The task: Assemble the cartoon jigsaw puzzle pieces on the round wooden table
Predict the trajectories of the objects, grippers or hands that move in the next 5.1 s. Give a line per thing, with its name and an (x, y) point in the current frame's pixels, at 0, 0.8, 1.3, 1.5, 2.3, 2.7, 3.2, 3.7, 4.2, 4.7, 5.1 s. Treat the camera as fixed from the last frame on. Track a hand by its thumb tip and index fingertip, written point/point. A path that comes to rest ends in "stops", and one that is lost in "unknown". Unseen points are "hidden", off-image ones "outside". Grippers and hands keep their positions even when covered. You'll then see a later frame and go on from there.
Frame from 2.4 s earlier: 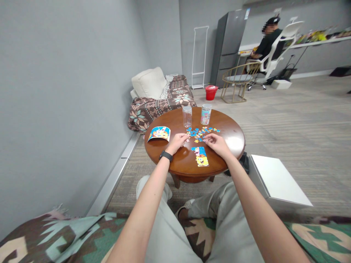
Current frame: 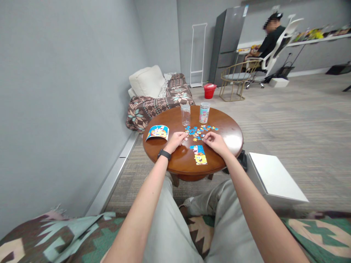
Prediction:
left hand: (189, 133)/(183, 140) (189, 133)/(184, 140) (189, 133)/(183, 140) (189, 133)/(183, 140) (189, 133)/(184, 140) (189, 134)/(184, 140) (189, 134)/(184, 140) (185, 132)/(181, 139) (186, 138)/(186, 137) (188, 140)/(186, 141) (187, 143)/(185, 144)

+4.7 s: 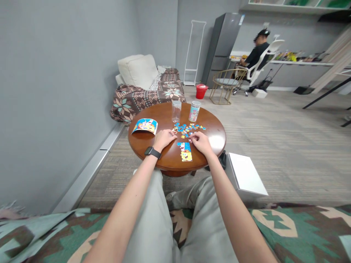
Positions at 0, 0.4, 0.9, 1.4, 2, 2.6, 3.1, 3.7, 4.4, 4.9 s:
pink jigsaw piece: (175, 137) (173, 139) (173, 142) (171, 142) (168, 143) (172, 145) (177, 146) (178, 145) (180, 150) (180, 150)
left hand: (176, 137)/(174, 137) (175, 139)/(173, 140) (173, 142)/(170, 142) (168, 142)/(172, 141) (169, 145)/(169, 142) (171, 145)/(172, 145) (178, 144)/(175, 140) (179, 145)/(177, 144) (178, 149)/(181, 151) (180, 149)/(182, 149)
right hand: (192, 139)/(189, 139) (193, 137)/(190, 137) (193, 138)/(190, 137) (191, 140)/(188, 141) (190, 138)/(189, 139) (191, 139)/(188, 140) (189, 138)/(185, 139) (178, 143)/(179, 145) (183, 142)/(180, 144) (183, 142)/(180, 144)

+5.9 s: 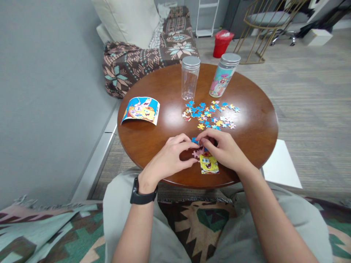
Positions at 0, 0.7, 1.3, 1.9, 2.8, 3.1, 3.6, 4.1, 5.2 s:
pink jigsaw piece: (214, 133) (214, 133) (214, 133) (214, 133) (214, 133) (214, 136) (216, 131) (206, 142) (196, 156)
left hand: (196, 159)/(201, 153) (195, 158)/(202, 144) (195, 158)/(204, 151) (195, 153)/(201, 145) (184, 149)/(198, 138) (185, 149)/(197, 138) (185, 149)/(197, 139) (187, 148)/(196, 137) (188, 148)/(198, 144)
right hand: (202, 141)/(196, 143) (227, 126)/(220, 121) (223, 129)/(215, 123) (217, 132)/(213, 126) (220, 134)/(220, 133) (219, 135)/(218, 135) (220, 133)/(217, 131) (205, 143)/(210, 138) (196, 151)/(196, 154)

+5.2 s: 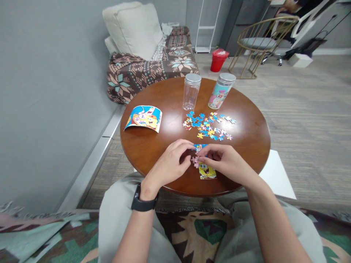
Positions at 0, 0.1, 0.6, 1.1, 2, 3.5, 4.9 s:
pink jigsaw piece: (197, 164) (196, 164) (195, 165) (196, 167) (189, 163) (190, 159) (191, 160)
left hand: (189, 156)/(198, 152) (192, 160)/(198, 156) (195, 168)/(199, 165) (194, 169)/(199, 166) (190, 160)/(189, 162) (191, 161)/(191, 157) (193, 162)/(195, 158)
right hand: (196, 159)/(197, 162) (196, 159)/(197, 161) (196, 159)/(197, 162) (202, 152)/(202, 156) stops

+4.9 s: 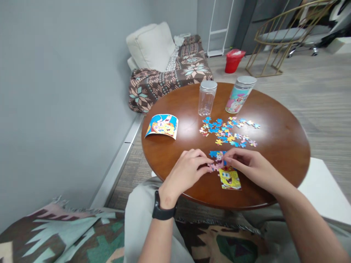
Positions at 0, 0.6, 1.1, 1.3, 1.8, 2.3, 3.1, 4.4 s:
cartoon reference picture sheet: (162, 126) (162, 126) (168, 136) (176, 143) (181, 140) stops
left hand: (212, 169)/(215, 165) (215, 168)/(215, 159) (189, 155)/(186, 146) (194, 164)/(197, 160) (206, 164)/(210, 164) (212, 173)/(210, 172) (210, 168)/(215, 173) (207, 167)/(212, 167)

